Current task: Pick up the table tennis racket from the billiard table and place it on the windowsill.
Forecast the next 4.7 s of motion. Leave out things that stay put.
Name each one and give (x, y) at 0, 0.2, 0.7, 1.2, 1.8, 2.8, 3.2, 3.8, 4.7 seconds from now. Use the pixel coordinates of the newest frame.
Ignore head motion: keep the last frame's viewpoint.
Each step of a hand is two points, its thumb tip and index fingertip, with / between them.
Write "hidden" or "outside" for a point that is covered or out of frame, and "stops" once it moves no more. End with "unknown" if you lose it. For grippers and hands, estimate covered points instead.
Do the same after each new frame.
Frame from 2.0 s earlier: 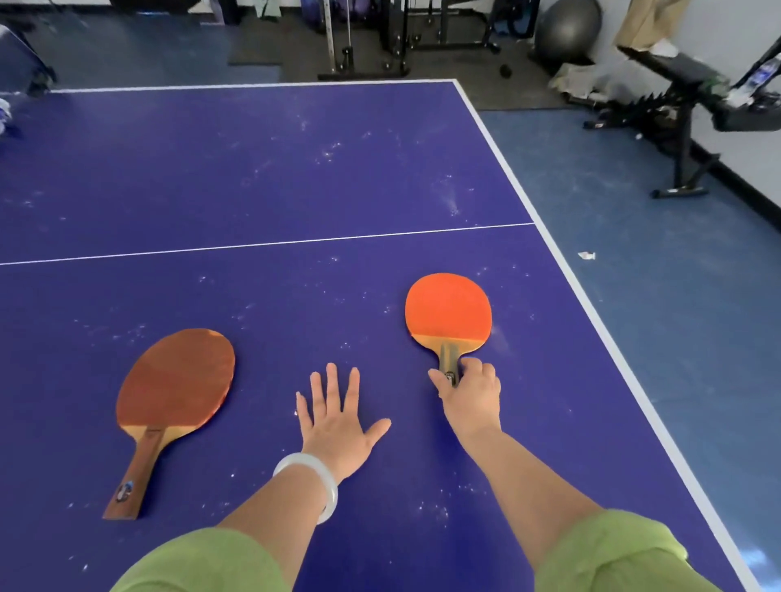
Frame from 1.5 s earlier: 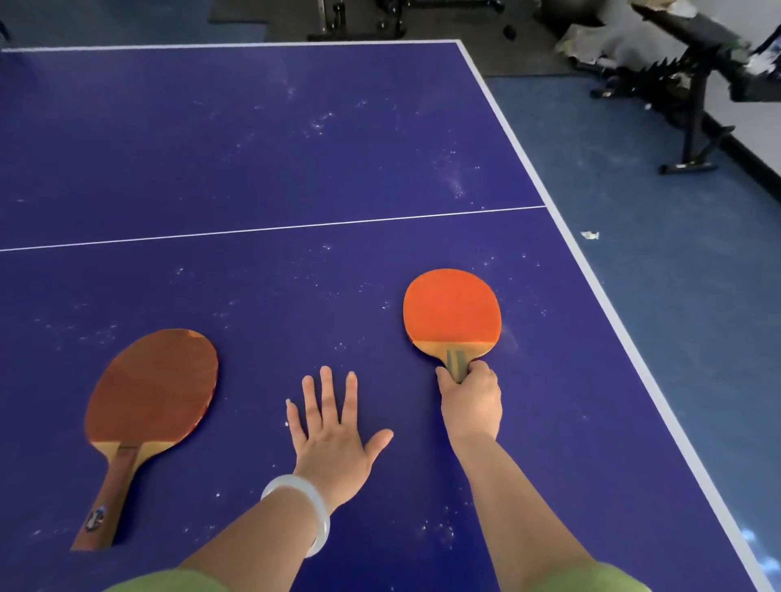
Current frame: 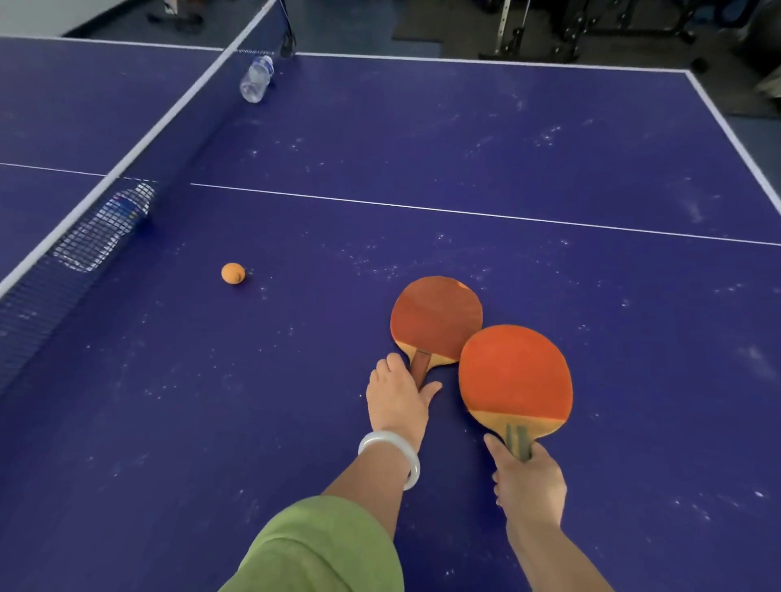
bright red table tennis racket: (515, 385) (512, 377) (505, 369) (386, 449) hidden hidden hidden hidden hidden
dark red table tennis racket: (436, 322) (434, 324) (410, 343) (258, 489) hidden hidden hidden hidden hidden
left hand: (439, 379)/(404, 369) (433, 377)/(403, 373) (417, 410)/(395, 430) (302, 575)/outside unknown
right hand: (489, 436)/(499, 458) (486, 429)/(495, 449) (480, 428)/(492, 448) (415, 529)/(428, 536) outside unknown

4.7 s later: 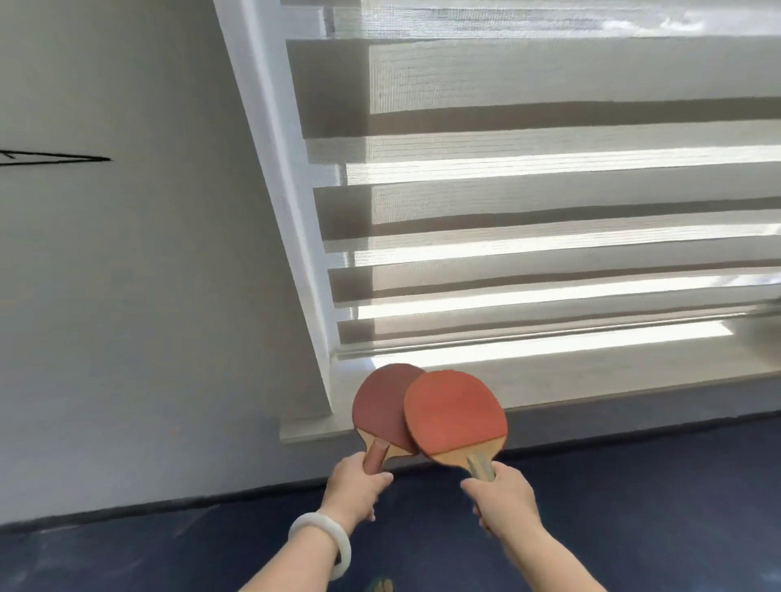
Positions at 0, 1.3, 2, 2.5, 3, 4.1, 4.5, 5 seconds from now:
bright red table tennis racket: (456, 420) (397, 374) (393, 377) (390, 379) (385, 379) (451, 428) hidden hidden
dark red table tennis racket: (387, 411) (378, 393) (371, 395) (371, 400) (366, 401) (432, 453) hidden hidden
left hand: (383, 475)/(377, 478) (391, 443)/(383, 434) (380, 444)/(372, 426) (377, 453)/(372, 427) (365, 457)/(364, 431) (705, 556)/(709, 527) outside unknown
right hand: (472, 490)/(472, 492) (406, 432)/(414, 426) (406, 433)/(417, 424) (402, 439)/(413, 425) (393, 441)/(407, 426) outside outside unknown

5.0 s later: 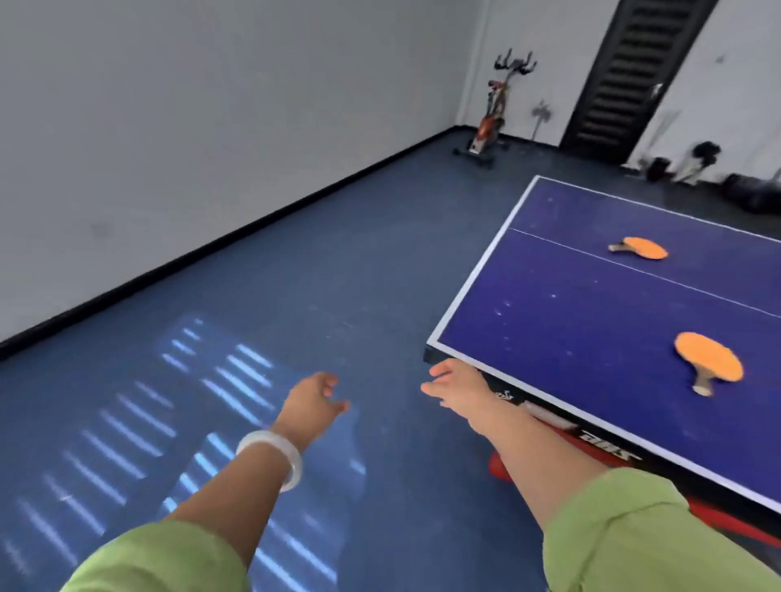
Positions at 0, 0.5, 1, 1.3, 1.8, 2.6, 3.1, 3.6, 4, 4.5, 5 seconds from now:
orange table tennis racket: (708, 358) (708, 358) (708, 358) (708, 358) (708, 358) (722, 366) (683, 347) (531, 292) (477, 257) (490, 226) (526, 220)
left hand: (343, 404)/(334, 385) (541, 389)/(535, 369) (617, 384)/(609, 366) (641, 358)/(634, 345) (658, 369)/(635, 336) (659, 378)/(635, 335) (642, 353)/(622, 332) (487, 301)/(477, 290) (424, 268)/(419, 258) (440, 226)/(438, 221) (477, 209)/(481, 209)
right hand: (422, 390)/(430, 378) (616, 419)/(625, 413) (671, 406)/(678, 405) (685, 382)/(690, 384) (702, 375)/(725, 390) (709, 385)/(713, 391) (674, 367)/(675, 375) (516, 314)/(517, 316) (458, 277)/(458, 280) (468, 237)/(466, 237) (499, 227)/(498, 227)

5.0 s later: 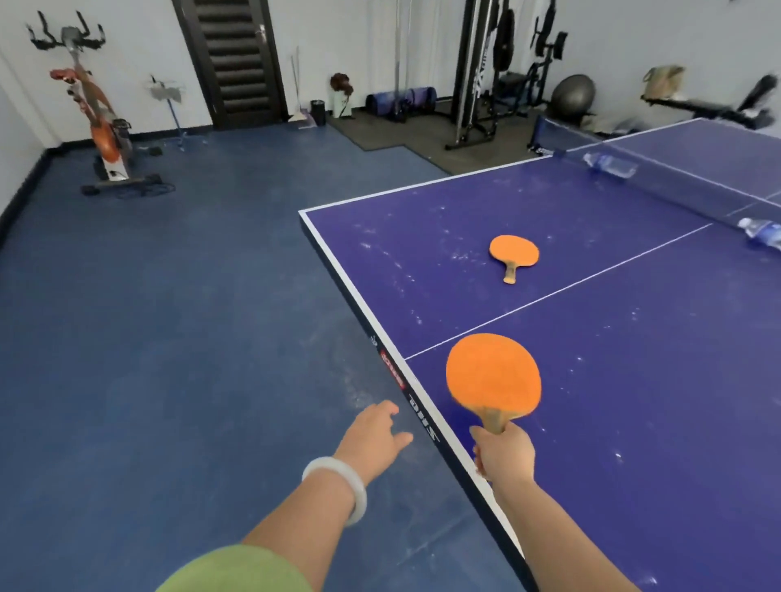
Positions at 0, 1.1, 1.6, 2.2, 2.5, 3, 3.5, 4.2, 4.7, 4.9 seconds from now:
orange table tennis racket: (493, 378) (559, 289) (567, 281) (566, 278) (576, 283) (697, 399) outside hidden hidden hidden
orange table tennis racket: (514, 253) (514, 253) (516, 251) (518, 254) (531, 246) (618, 334) outside hidden hidden hidden
left hand: (409, 433)/(395, 410) (522, 266)/(501, 267) (525, 268)/(505, 269) (511, 266)/(499, 273) (514, 267)/(507, 267) (583, 353)/(568, 357) outside unknown
right hand: (480, 436)/(482, 442) (535, 315)/(533, 318) (545, 306)/(544, 310) (538, 301)/(538, 305) (543, 306)/(541, 310) (625, 421)/(620, 425) outside unknown

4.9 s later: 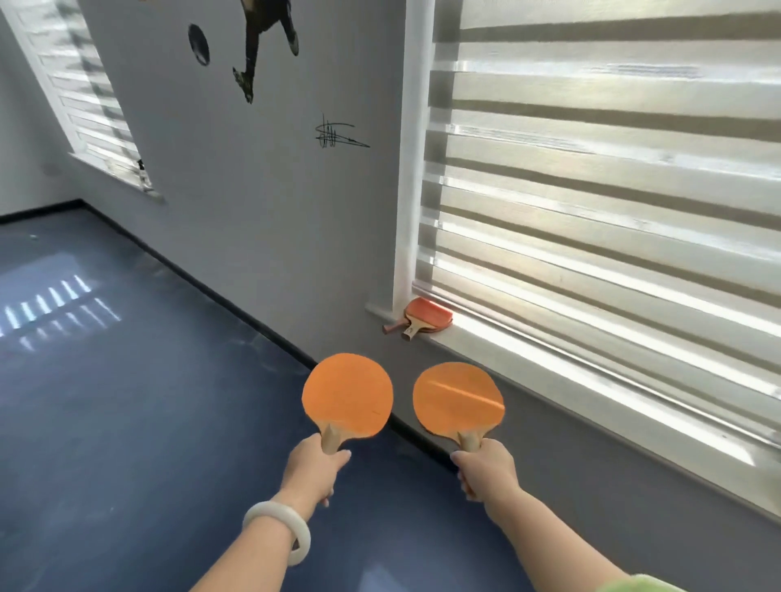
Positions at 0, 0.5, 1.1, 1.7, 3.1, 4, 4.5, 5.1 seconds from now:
orange table tennis racket: (459, 402) (431, 317) (441, 302) (436, 306) (425, 310) (425, 308) (423, 305) (419, 294)
orange table tennis racket: (348, 398) (373, 285) (415, 275) (421, 285) stops
left hand: (341, 451)/(339, 453) (362, 325)/(360, 327) (399, 308)/(396, 310) (405, 313)/(401, 314) (395, 316)/(398, 313) (397, 315)/(398, 312) (392, 315)/(395, 312) (354, 287)/(351, 282)
right hand: (462, 463)/(463, 462) (428, 357)/(429, 356) (433, 332)/(434, 331) (419, 327)/(423, 329) (412, 334)/(417, 336) (412, 332)/(417, 332) (412, 327)/(420, 329) (377, 294)/(381, 291)

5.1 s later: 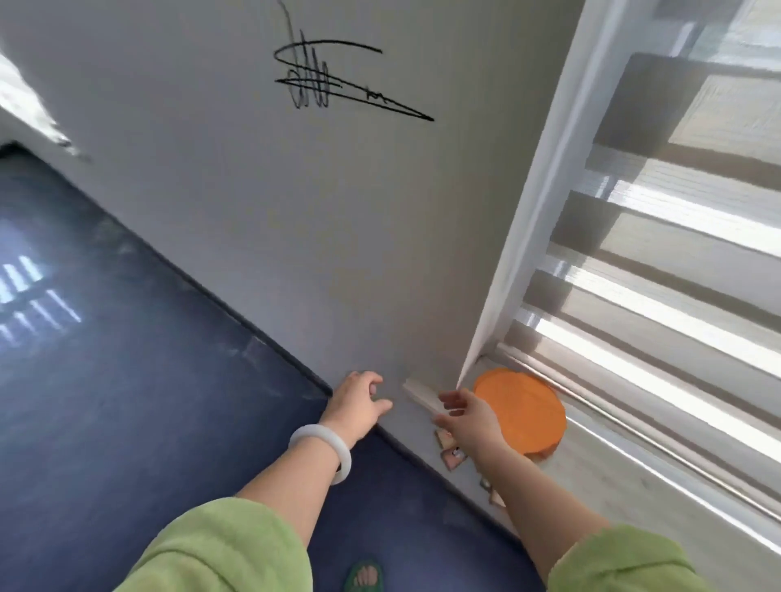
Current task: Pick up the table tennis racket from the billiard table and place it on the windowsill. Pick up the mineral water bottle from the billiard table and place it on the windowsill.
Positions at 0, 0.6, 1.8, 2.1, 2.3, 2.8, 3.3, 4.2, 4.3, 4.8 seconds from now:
left hand: (388, 401)/(380, 380) outside outside outside unknown
right hand: (434, 419)/(440, 402) outside/(53, 527) outside outside outside unknown

